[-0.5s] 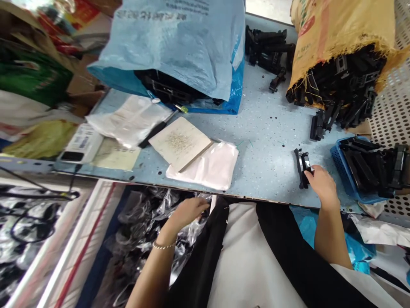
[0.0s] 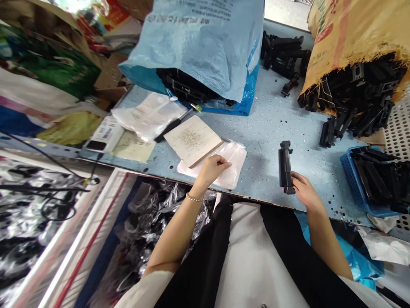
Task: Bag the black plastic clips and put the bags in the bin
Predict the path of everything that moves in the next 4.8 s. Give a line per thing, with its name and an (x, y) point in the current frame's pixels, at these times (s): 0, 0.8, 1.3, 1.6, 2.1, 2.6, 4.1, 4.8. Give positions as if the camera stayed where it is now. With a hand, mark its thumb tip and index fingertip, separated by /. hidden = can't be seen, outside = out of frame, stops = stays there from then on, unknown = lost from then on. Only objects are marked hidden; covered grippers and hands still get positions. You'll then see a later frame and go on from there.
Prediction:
black plastic clip: (286, 168) (251, 174) (251, 173) (249, 173) (260, 174) (247, 173) (248, 177) (244, 168)
left hand: (228, 164)/(226, 167) (213, 164)/(219, 160) (230, 167)/(227, 157) (226, 165)/(224, 156) (228, 164)/(227, 167) (225, 164)/(222, 166) (205, 165)/(215, 166) (218, 177)/(230, 157)
right hand: (286, 178)/(283, 179) (255, 181)/(247, 188) (255, 183)/(253, 186) (256, 181)/(250, 183) (265, 181)/(257, 183) (250, 180)/(244, 183) (251, 184)/(245, 185) (243, 175)/(235, 175)

